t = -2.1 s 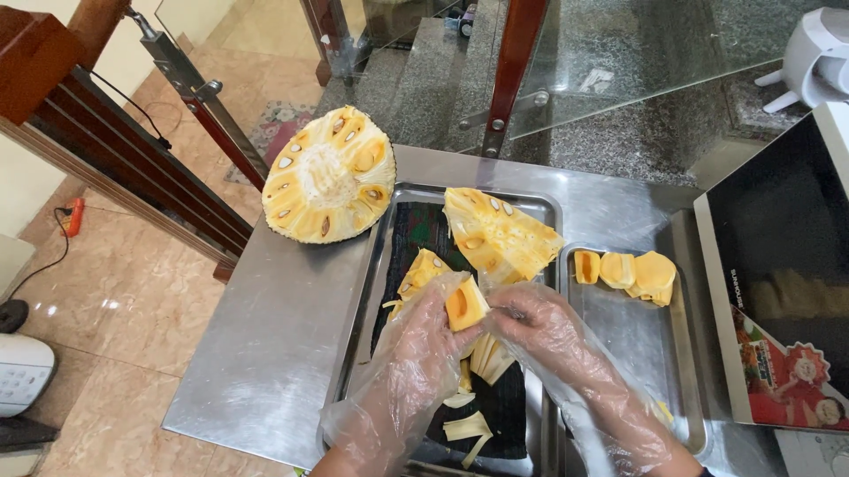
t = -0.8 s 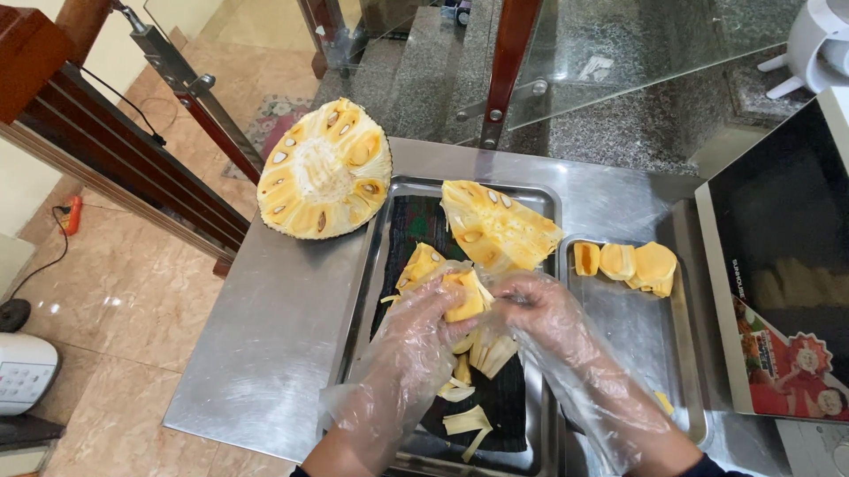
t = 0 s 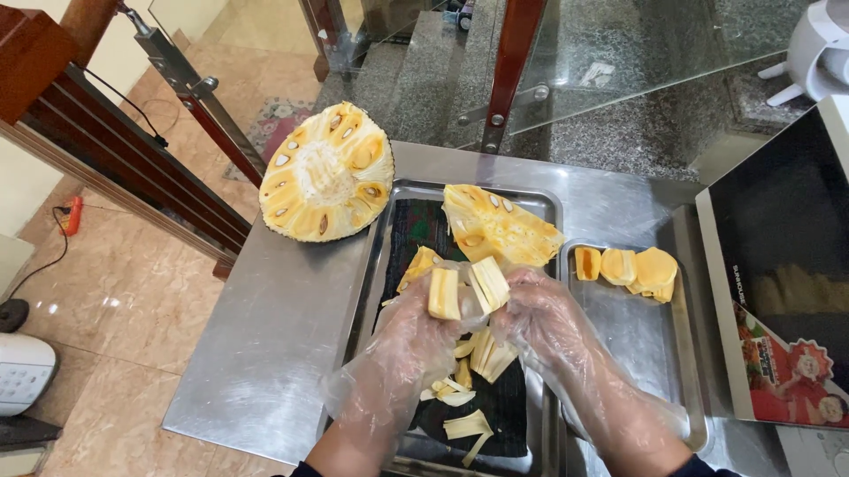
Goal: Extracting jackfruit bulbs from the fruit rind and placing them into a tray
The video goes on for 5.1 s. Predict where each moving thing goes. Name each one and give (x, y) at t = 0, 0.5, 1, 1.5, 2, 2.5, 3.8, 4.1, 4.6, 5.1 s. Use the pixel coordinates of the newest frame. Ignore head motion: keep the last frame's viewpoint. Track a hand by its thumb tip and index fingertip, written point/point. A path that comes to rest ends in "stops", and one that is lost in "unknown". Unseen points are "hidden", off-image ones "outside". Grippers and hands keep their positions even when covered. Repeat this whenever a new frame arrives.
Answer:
yellow jackfruit bulb: (444, 294) (410, 280) (429, 282) (451, 286) (452, 292) (454, 296) (425, 284) (435, 285) (454, 294) (455, 300)
wide pale jackfruit fiber piece: (488, 284) (481, 359) (473, 376) stops
left hand: (431, 268)/(441, 268) (407, 265)/(429, 269) (408, 274)/(433, 257) (436, 287)/(453, 262) (438, 296)/(440, 268) (444, 304)/(445, 273) (403, 279)/(431, 267) (420, 284)/(430, 265) (445, 303)/(438, 272) (473, 320)/(438, 278)
right hand: (501, 293)/(500, 283) (472, 341)/(474, 322) (481, 317)/(478, 293) (476, 314)/(474, 299) (485, 318)/(477, 302) (483, 320)/(476, 309) (490, 341)/(486, 327) (510, 322)/(501, 305) (482, 321)/(477, 310) (490, 327)/(477, 312)

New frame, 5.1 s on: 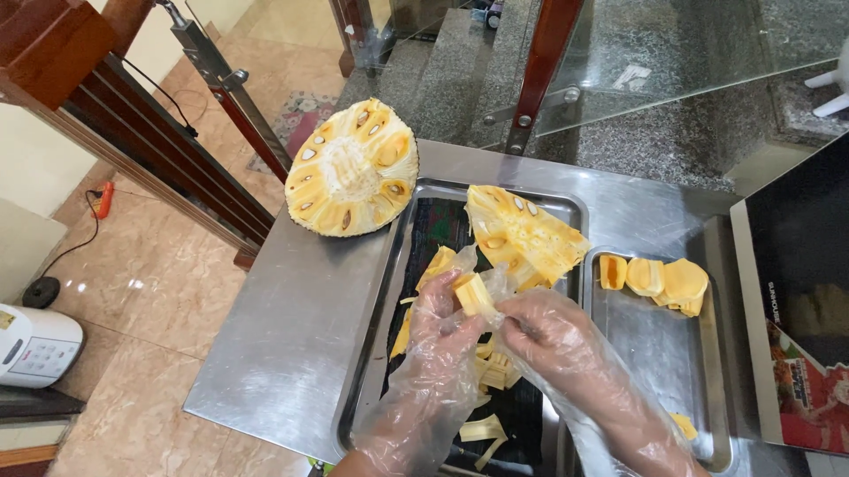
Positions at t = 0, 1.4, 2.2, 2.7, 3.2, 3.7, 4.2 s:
yellow jackfruit bulb: (474, 297) (476, 298) (437, 289) (462, 306) (469, 311) (470, 317) (444, 314)
thin pale jackfruit fiber strip: hidden hidden (508, 287) (491, 295) (487, 309) (491, 317) (510, 302)
left hand: (490, 318)/(457, 274) (471, 310)/(459, 274) (435, 298)/(431, 263) (462, 310)/(450, 276) (481, 325)/(467, 293) (478, 338)/(471, 295) (450, 322)/(441, 285)
right hand: (508, 326)/(496, 310) (505, 322)/(495, 310) (526, 305)/(517, 298) (508, 318)/(505, 308) (503, 329)/(496, 321) (505, 336)/(501, 333) (519, 322)/(526, 323)

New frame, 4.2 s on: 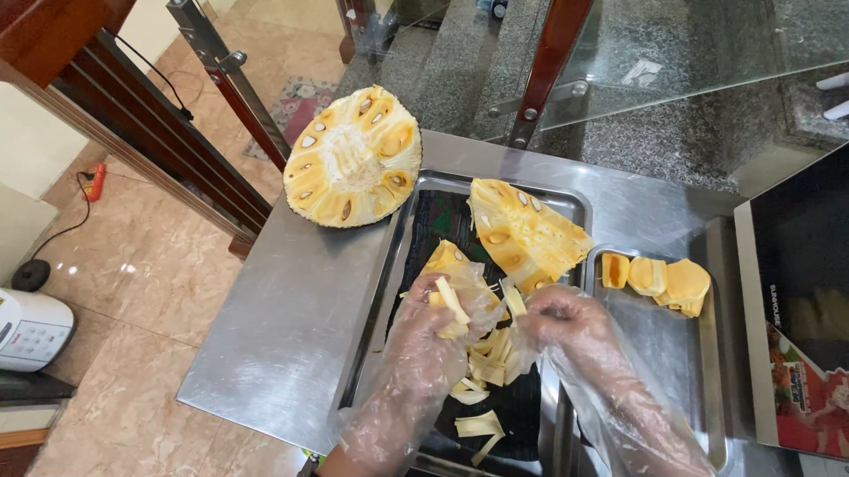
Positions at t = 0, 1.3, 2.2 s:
yellow jackfruit bulb: (447, 310) (473, 315) (483, 326)
left hand: (453, 318)/(444, 280) (482, 331)/(475, 297) (478, 332)/(492, 313)
right hand: (523, 320)/(530, 321) (539, 319)/(521, 299) (506, 320)/(505, 319)

